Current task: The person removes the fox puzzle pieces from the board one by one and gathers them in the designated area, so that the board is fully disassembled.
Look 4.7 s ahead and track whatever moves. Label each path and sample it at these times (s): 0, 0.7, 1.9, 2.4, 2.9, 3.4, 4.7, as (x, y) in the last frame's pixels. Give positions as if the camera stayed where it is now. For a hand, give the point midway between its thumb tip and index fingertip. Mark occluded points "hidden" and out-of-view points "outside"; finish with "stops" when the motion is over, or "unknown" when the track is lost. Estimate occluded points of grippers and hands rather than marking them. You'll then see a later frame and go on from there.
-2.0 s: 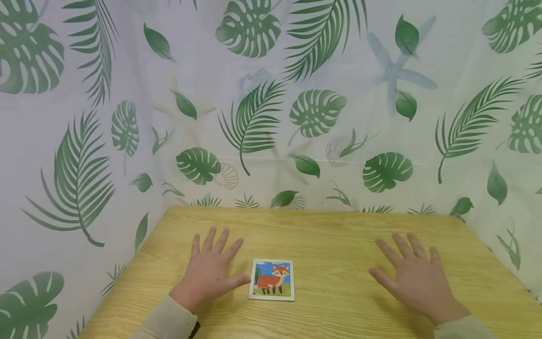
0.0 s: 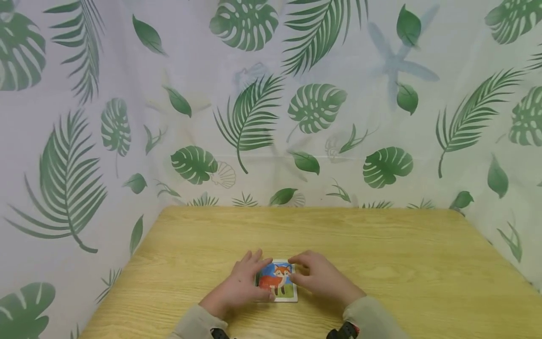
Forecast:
fox head puzzle piece: (286, 269) (286, 271) (285, 272) (285, 271) (285, 271) (286, 270) (341, 271)
left hand: (282, 268) (282, 276) (281, 277) (284, 282) unknown
right hand: (295, 259) (294, 264) (291, 262) (291, 260) (292, 259) (297, 255) (342, 256)

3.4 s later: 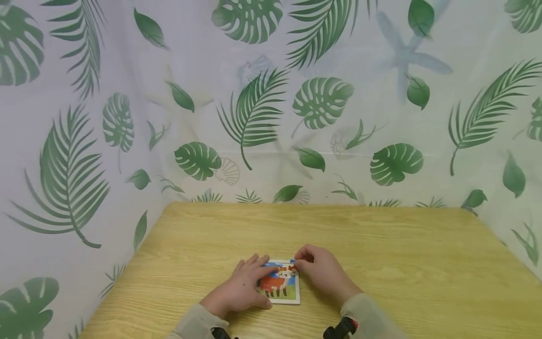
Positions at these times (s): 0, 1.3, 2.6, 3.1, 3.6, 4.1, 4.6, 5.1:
fox head puzzle piece: (290, 268) (346, 270) (368, 269) (373, 269) stops
right hand: (301, 253) (347, 255) (364, 253) (368, 254) stops

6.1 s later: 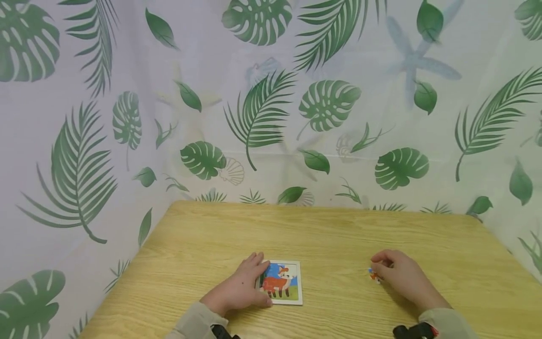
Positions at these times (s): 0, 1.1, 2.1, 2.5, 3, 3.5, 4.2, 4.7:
right hand: (370, 254) (322, 255) (296, 259) (292, 262) (292, 263) (292, 263) (293, 258) (294, 257)

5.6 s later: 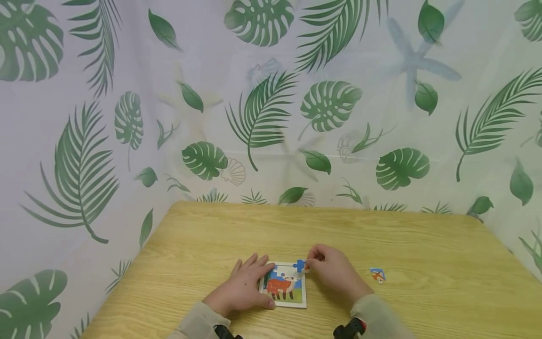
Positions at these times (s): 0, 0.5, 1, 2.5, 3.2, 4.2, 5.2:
blue sky puzzle piece with orange ear tip: (301, 266) (314, 265) (334, 265) (354, 271) stops
right hand: (313, 253) (326, 253) (343, 255) (360, 261) (358, 260) (358, 260) (360, 252)

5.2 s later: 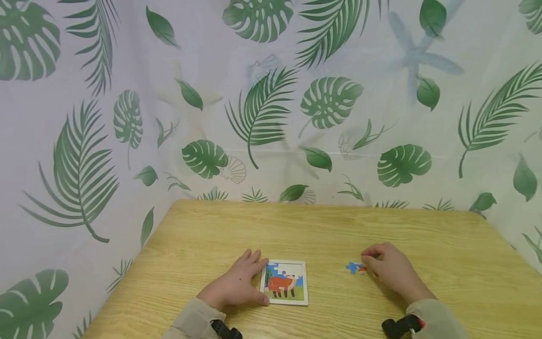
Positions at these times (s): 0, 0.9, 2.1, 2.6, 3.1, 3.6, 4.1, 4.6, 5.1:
right hand: (361, 249) (328, 250) (294, 253) (287, 257) (286, 260) (283, 263) (285, 258) (286, 256) (290, 254)

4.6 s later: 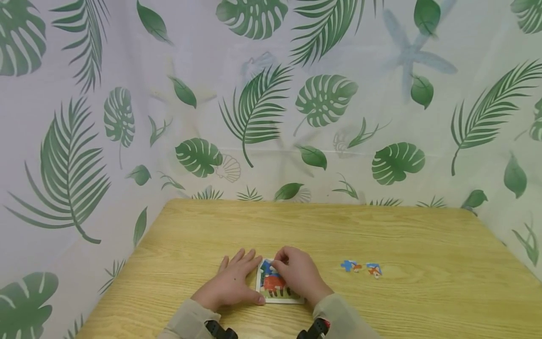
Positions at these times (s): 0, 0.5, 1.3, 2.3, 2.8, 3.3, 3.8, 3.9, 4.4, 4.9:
blue corner puzzle piece with green treetop: (268, 266) (273, 264) (290, 259) (314, 260) (326, 263) stops
right hand: (282, 255) (286, 252) (300, 245) (320, 245) (330, 248) stops

